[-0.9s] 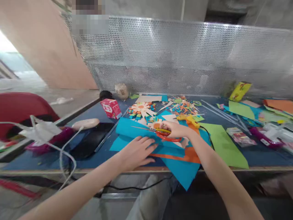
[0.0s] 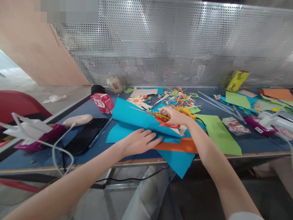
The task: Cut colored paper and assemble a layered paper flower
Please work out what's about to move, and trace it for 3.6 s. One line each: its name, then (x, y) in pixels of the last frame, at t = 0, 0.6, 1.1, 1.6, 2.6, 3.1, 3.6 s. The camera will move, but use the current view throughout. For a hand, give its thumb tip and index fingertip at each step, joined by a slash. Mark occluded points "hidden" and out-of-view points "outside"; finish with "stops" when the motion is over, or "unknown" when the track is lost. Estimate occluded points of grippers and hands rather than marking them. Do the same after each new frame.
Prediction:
red and yellow handled scissors: (158, 116) (160, 116) (158, 119) (154, 128) (180, 104) (192, 102) (198, 93)
orange paper sheet: (176, 145) (176, 145) (176, 145) (176, 145) (176, 145) (172, 142) (164, 118)
stack of blue and peach paper sheets: (140, 119) (142, 119) (144, 122) (137, 123) (136, 129) (127, 129) (127, 129)
left hand: (151, 141)/(159, 139) (148, 132)/(152, 131) (146, 135)/(154, 134) (145, 138)/(149, 138) (152, 145)/(152, 145) (154, 134)/(153, 137) (130, 118)/(131, 119)
right hand: (159, 127)/(159, 116) (162, 125)/(160, 114) (165, 126)/(159, 116) (162, 135)/(157, 125) (178, 114)/(184, 103) (190, 109)/(196, 102) (193, 105)/(201, 102)

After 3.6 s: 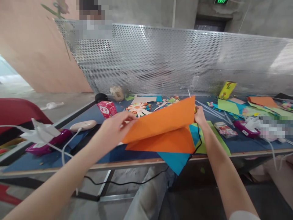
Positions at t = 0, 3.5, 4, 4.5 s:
red and yellow handled scissors: (192, 101) (166, 115) stops
orange paper sheet: (163, 121) (138, 85) (136, 83) (136, 83)
left hand: (135, 122)/(135, 123) (132, 101)/(130, 100) stops
right hand: (188, 112)/(196, 109) (160, 112)/(166, 117) stops

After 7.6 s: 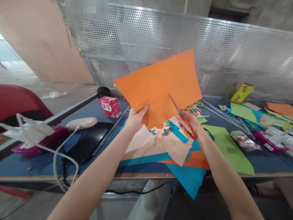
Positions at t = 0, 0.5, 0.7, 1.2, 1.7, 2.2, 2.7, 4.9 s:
red and yellow handled scissors: (184, 117) (184, 115) (185, 115) (186, 114) (189, 113) (189, 113) (189, 113) hidden
orange paper sheet: (160, 87) (165, 92) (168, 97) (164, 104) (164, 111) (164, 113) (160, 116) (164, 123)
orange paper offcut: hidden hidden hidden hidden (172, 80) hidden hidden (190, 125)
left hand: (150, 106)/(147, 102) (154, 109)/(152, 104) (156, 110)/(154, 106) (159, 114)/(159, 110) (159, 119)/(161, 113) (160, 118)/(159, 114) (156, 111)/(155, 109) (161, 117)/(160, 114)

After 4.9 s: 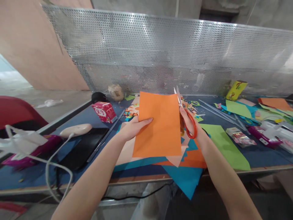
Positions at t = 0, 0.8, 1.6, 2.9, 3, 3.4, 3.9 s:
red and yellow handled scissors: hidden (196, 105) (204, 104) (196, 107) (193, 108) (183, 112) (178, 115)
orange paper sheet: (158, 124) (155, 117) (167, 110) hidden hidden (160, 113) (154, 112)
orange paper offcut: (183, 125) (183, 125) (187, 115) (157, 100) (157, 100) hidden hidden
left hand: (154, 118)/(154, 116) (153, 114)/(153, 113) (165, 107)/(164, 105) unknown

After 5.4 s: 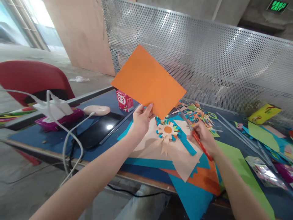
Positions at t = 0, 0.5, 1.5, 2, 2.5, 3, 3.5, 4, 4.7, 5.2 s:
orange paper sheet: (148, 81) (150, 80) (171, 105) (172, 107) (171, 107) (171, 108) (170, 108) (171, 109) (156, 103) (159, 102)
left hand: (154, 105)/(151, 104) (156, 106)/(154, 104) (161, 110)/(160, 106) (161, 110)/(160, 106) (161, 110)/(160, 107) (161, 110)/(160, 107) (161, 111)/(161, 107) (163, 111)/(161, 108) (153, 105)/(150, 99) (154, 105)/(151, 100)

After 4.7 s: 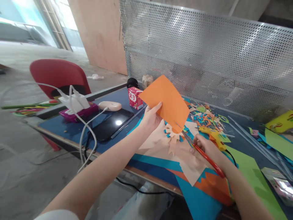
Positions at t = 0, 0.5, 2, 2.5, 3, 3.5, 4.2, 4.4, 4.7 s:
orange paper sheet: (166, 101) (169, 100) (174, 102) (175, 102) (176, 103) (176, 104) stops
left hand: (163, 103)/(161, 98) (164, 104)/(162, 99) (167, 106)/(164, 101) (168, 107)/(165, 102) stops

